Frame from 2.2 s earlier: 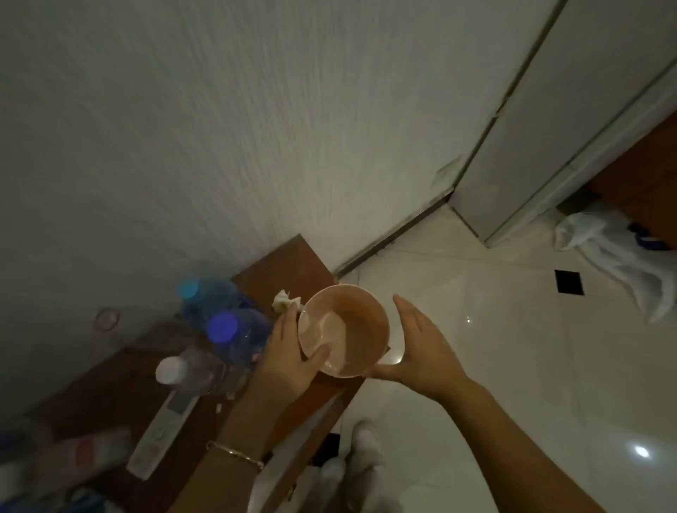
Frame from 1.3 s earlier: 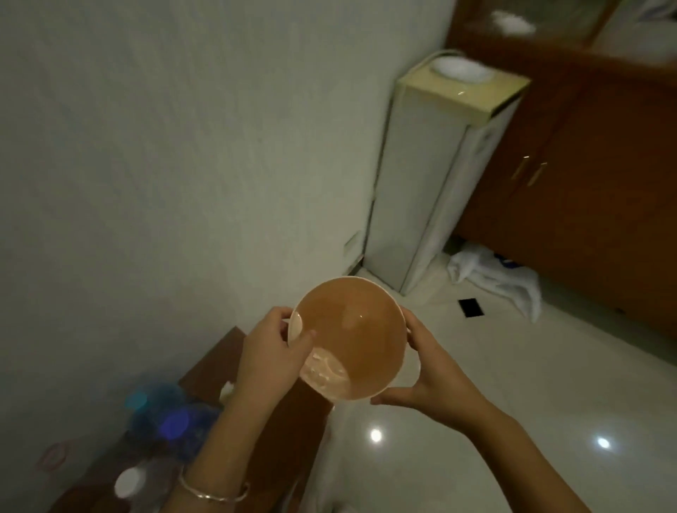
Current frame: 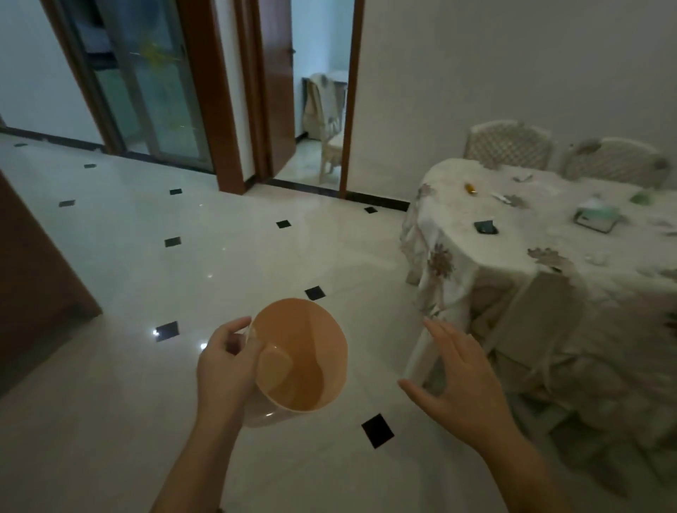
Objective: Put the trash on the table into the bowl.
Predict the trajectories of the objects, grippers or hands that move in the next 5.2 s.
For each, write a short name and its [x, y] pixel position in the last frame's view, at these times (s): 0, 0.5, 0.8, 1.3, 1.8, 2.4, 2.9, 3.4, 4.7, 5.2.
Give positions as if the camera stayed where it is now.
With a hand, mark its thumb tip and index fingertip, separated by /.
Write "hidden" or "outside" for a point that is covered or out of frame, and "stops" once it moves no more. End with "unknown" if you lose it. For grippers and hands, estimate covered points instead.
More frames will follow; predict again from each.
orange plastic bowl: [297, 358] [348, 212] [378, 177] [424, 151] [444, 138] [456, 138] [467, 144] [472, 146] [490, 158] [506, 166]
gold candy wrapper: [471, 189] [471, 189] [471, 189] [471, 189] [471, 189] [486, 145] [464, 159] [515, 201] stops
flat white and red wrapper: [501, 198] [501, 198] [501, 198] [501, 198] [501, 198] [501, 198] [501, 198] [497, 208] [488, 240] [488, 240]
small dark green packet: [486, 226] [486, 226] [486, 226] [486, 226] [486, 226] [486, 226] [486, 226] hidden [486, 234] [535, 189]
left hand: [261, 331]/[256, 316] [334, 192]/[332, 188] [370, 158]/[367, 156] [419, 138]/[417, 133] [442, 126]/[441, 123] [457, 126]/[458, 125] [467, 134]/[469, 132] [472, 136]/[473, 133] [495, 150]/[500, 144] [510, 156]/[515, 153]
right hand: [401, 377]/[423, 321] [399, 235]/[420, 210] [417, 198]/[438, 183] [450, 180]/[471, 165] [460, 179]/[477, 169] [481, 146]/[487, 139] [458, 161]/[463, 162] [494, 199]/[500, 199] [482, 220]/[504, 226] [528, 177]/[543, 168]

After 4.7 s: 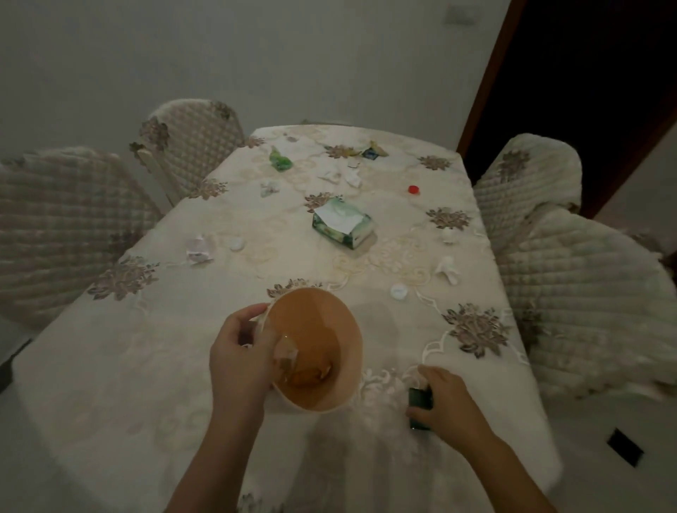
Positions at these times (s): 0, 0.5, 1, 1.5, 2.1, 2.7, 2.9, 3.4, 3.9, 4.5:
orange plastic bowl: [312, 349] [380, 333] [380, 309] [362, 283] [366, 279] [400, 267] [406, 261] [403, 255] [322, 302] [86, 337]
small dark green packet: [420, 405] [447, 309] [350, 315] stops
white bottle cap: [399, 291] [399, 291] [398, 294] [396, 297] [361, 274] hidden hidden hidden hidden hidden
crumpled white tissue: [447, 270] [447, 270] [447, 270] [447, 270] [447, 270] [447, 270] [441, 267] [443, 225] [130, 359] [130, 359]
left hand: [276, 319]/[273, 302] [348, 306]/[339, 291] [351, 280]/[343, 272] [333, 258]/[322, 257] [337, 265]/[328, 256] [371, 249]/[362, 241] [377, 239]/[369, 235] [374, 238]/[368, 231] [285, 287]/[270, 284] [27, 324]/[8, 315]
right hand: [403, 407]/[415, 367] [438, 310]/[447, 280] [386, 300]/[389, 268] [397, 295]/[395, 276] [362, 268]/[353, 251] [439, 255]/[444, 237] [437, 271]/[439, 250] [438, 229]/[445, 212] [330, 284]/[321, 272] [241, 326]/[255, 285]

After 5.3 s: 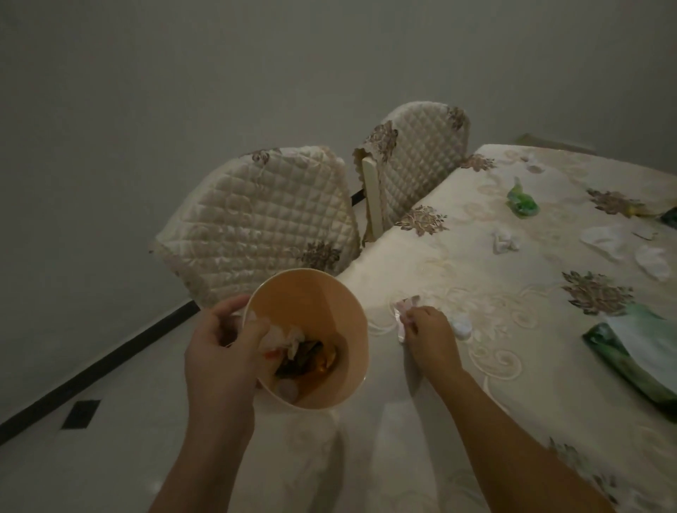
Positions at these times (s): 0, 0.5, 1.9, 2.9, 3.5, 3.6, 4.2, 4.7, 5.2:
orange plastic bowl: [306, 338] [289, 320] [335, 321] hidden hidden hidden outside outside outside
crumpled silver and pink wrapper: [405, 315] [333, 287] outside stops
white bottle cap: [461, 327] [461, 327] [358, 318] hidden hidden hidden hidden hidden hidden
left hand: [265, 311]/[253, 290] [264, 285]/[255, 263] [321, 279]/[318, 258] unknown
right hand: [412, 322]/[409, 322] [304, 289]/[313, 277] [340, 317]/[363, 294] unknown

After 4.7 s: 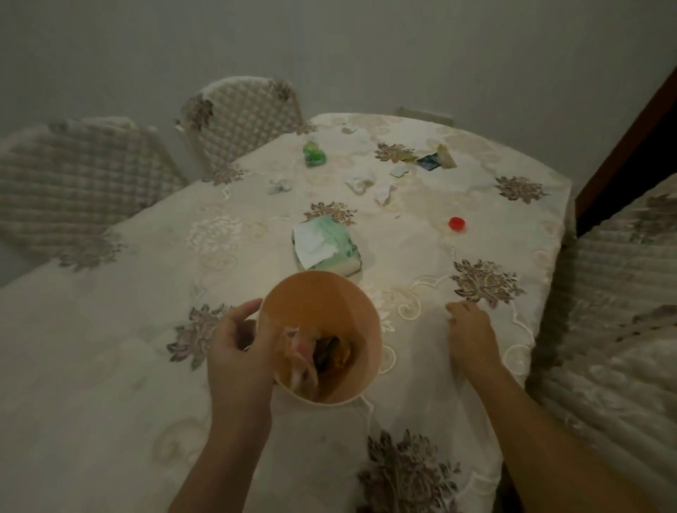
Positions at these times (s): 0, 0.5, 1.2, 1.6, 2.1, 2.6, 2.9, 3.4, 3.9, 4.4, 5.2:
orange plastic bowl: [319, 337] [330, 377] outside hidden outside outside outside outside [630, 58] [534, 64] [506, 103]
small white tissue wad: [457, 308] [354, 334] [523, 94] stops
left hand: [276, 306]/[266, 294] [289, 340]/[279, 317] outside unknown
right hand: [459, 320]/[450, 307] [345, 353]/[351, 317] unknown

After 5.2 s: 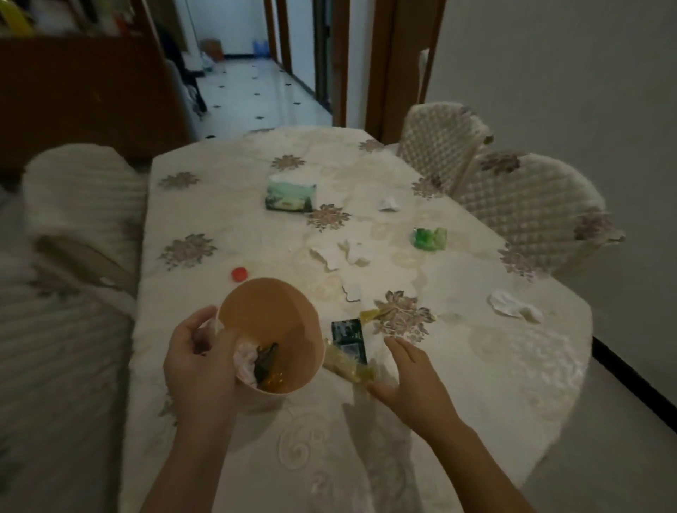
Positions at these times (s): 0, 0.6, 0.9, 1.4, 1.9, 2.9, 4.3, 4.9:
orange plastic bowl: [271, 336] [261, 351] [269, 348] [267, 339] [274, 330] [304, 310] [248, 263] [229, 275]
long translucent yellow wrapper: [348, 365] [333, 332] [277, 344] [283, 354] [283, 354] hidden hidden hidden
dark green wrapper with barcode: [348, 338] [348, 338] [348, 338] [344, 340] [327, 255] [277, 347] stops
small yellow wrapper: [371, 314] [371, 314] [371, 314] [371, 314] [371, 314] [378, 297] [257, 260] [257, 260]
folded white tissue: [327, 255] [327, 255] [327, 255] [327, 255] [327, 255] [327, 255] [315, 248] [287, 324]
left hand: [232, 326]/[217, 302] [219, 356]/[199, 338] [229, 346]/[210, 330] [223, 340]/[206, 322] [234, 331]/[212, 312] [266, 309]/[253, 289] [215, 265]/[204, 247] [195, 278]/[181, 259]
right hand: [364, 376]/[385, 327] [353, 329]/[343, 324] [290, 334]/[280, 327] [339, 333]/[339, 301] [349, 243]/[347, 237] [377, 299]/[372, 295] [325, 248]/[312, 241] [253, 235]/[246, 223]

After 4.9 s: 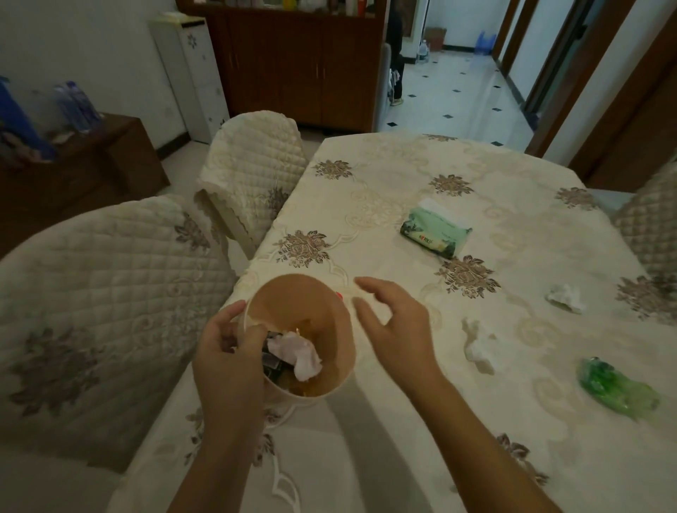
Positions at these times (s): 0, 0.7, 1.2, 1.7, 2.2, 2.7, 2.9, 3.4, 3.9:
orange plastic bowl: [299, 336] [287, 296] [269, 305] [244, 303] [265, 322] [352, 399] [365, 396] [386, 407] [438, 439]
red bottle cap: [340, 296] [340, 296] [340, 296] [337, 303] [321, 299] [338, 399] stops
white scrap with dark edge: [448, 403] [448, 403] [448, 403] [448, 403] [448, 403] [448, 403] [452, 403] [448, 399] [427, 450]
left hand: [264, 321]/[256, 298] [254, 278]/[247, 262] [233, 291]/[226, 275] [200, 286]/[191, 274] [235, 303]/[222, 283] [312, 365]/[305, 344] [325, 365]/[321, 345] [339, 384]/[336, 365] [394, 417]/[384, 388]
right hand: [352, 296]/[352, 276] [404, 303]/[394, 306] [286, 283]/[279, 271] [326, 308]/[331, 294] [297, 307]/[301, 274] [431, 404]/[447, 369] [450, 416]/[464, 391] [437, 410]/[451, 382] [425, 484]/[423, 394]

